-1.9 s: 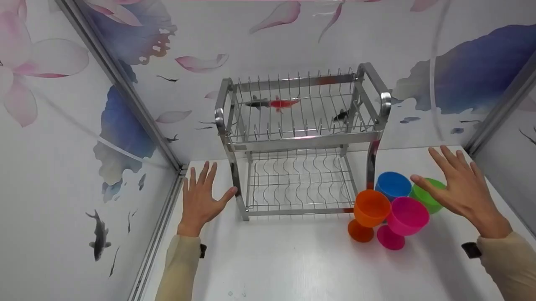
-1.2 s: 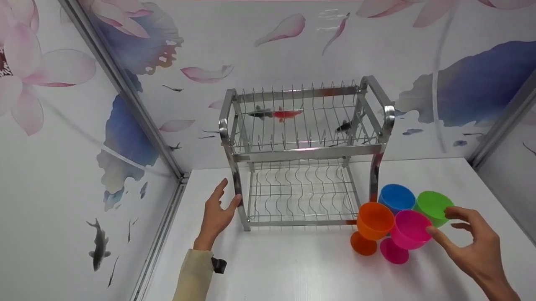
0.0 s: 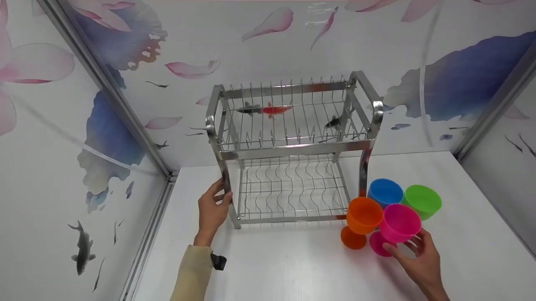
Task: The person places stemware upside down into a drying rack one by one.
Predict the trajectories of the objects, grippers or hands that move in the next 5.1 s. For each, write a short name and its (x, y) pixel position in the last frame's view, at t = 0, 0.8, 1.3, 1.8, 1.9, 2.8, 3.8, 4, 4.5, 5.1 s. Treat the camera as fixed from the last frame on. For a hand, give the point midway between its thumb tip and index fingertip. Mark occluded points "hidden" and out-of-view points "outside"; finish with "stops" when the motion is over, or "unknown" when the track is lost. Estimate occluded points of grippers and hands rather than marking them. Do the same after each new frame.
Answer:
pink plastic goblet: (396, 227) (397, 228) (405, 224) (412, 211) (409, 206) (356, 190) (332, 190) (328, 192) (325, 192) (321, 191)
left hand: (234, 185) (233, 185) (233, 186) (233, 186) (233, 187) (247, 184) (291, 191) (298, 191) (306, 192) (301, 192)
right hand: (400, 232) (394, 227) (401, 222) (411, 213) (410, 208) (366, 192) (337, 192) (334, 193) stops

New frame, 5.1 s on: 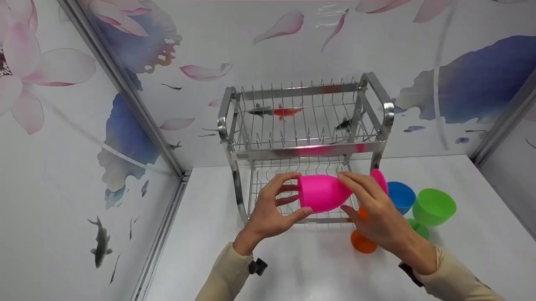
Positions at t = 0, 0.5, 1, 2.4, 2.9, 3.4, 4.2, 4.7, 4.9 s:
pink plastic goblet: (330, 192) (326, 189) (329, 192) (337, 164) (342, 132) (344, 90) (352, 81) (352, 90) (352, 93)
left hand: (310, 193) (303, 192) (306, 194) (273, 186) (243, 181) stops
right hand: (342, 196) (346, 207) (346, 190) (354, 159) (353, 125) (351, 85) (354, 73) (353, 82) (353, 86)

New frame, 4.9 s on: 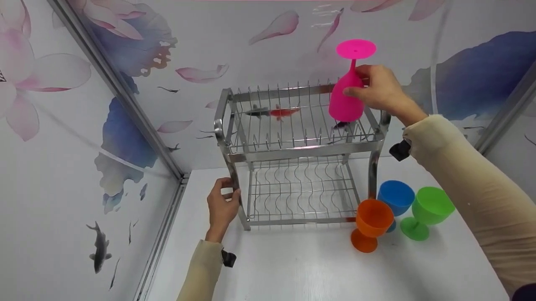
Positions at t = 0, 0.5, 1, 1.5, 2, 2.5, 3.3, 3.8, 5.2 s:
right hand: (349, 85) (348, 90) (350, 92) (352, 89) (360, 91) (391, 102) (454, 153) (463, 182) (430, 217)

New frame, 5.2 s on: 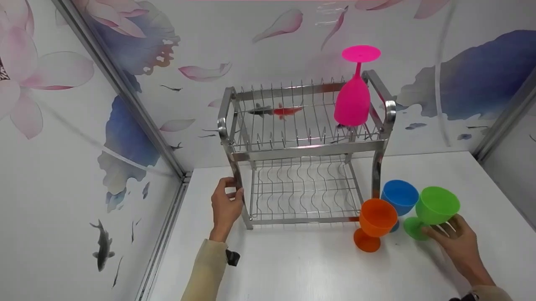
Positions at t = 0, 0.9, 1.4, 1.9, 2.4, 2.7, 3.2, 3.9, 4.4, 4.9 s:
green plastic goblet: (434, 209) (437, 207) (445, 203) (456, 199) (451, 194) (438, 191) (409, 190) (383, 192) (368, 195) (355, 199)
left hand: (244, 184) (244, 184) (245, 184) (244, 184) (244, 184) (243, 184) (245, 186) (266, 186) (279, 189) (296, 195)
right hand: (434, 216) (435, 211) (443, 209) (452, 205) (450, 202) (440, 199) (417, 197) (393, 197) (379, 198) (366, 201)

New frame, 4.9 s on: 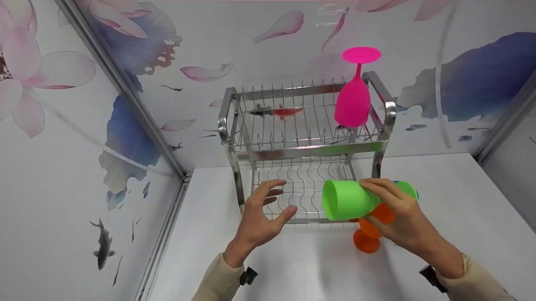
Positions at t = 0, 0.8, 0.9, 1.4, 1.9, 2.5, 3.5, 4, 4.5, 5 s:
green plastic goblet: (354, 199) (341, 203) (339, 203) (335, 203) (332, 203) (327, 196) (334, 201) (335, 202) (341, 190) (349, 169)
left hand: (295, 195) (314, 200) (315, 201) (316, 201) (313, 201) (305, 196) (312, 202) (312, 202) (290, 192) (248, 186)
right hand: (366, 202) (347, 205) (346, 206) (340, 206) (344, 209) (341, 226) (347, 199) (345, 197) (353, 187) (361, 165)

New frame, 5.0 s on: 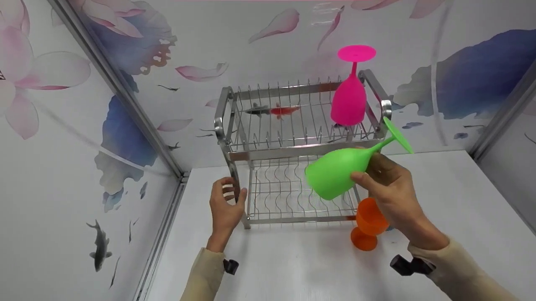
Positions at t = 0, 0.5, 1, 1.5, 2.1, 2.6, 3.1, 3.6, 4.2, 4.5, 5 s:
green plastic goblet: (345, 167) (340, 143) (335, 116) (325, 92) (312, 77) (313, 79) (310, 89) (310, 93) (310, 98) stops
right hand: (357, 163) (350, 139) (340, 113) (327, 89) (312, 71) (316, 73) (313, 82) (312, 87) (313, 91) stops

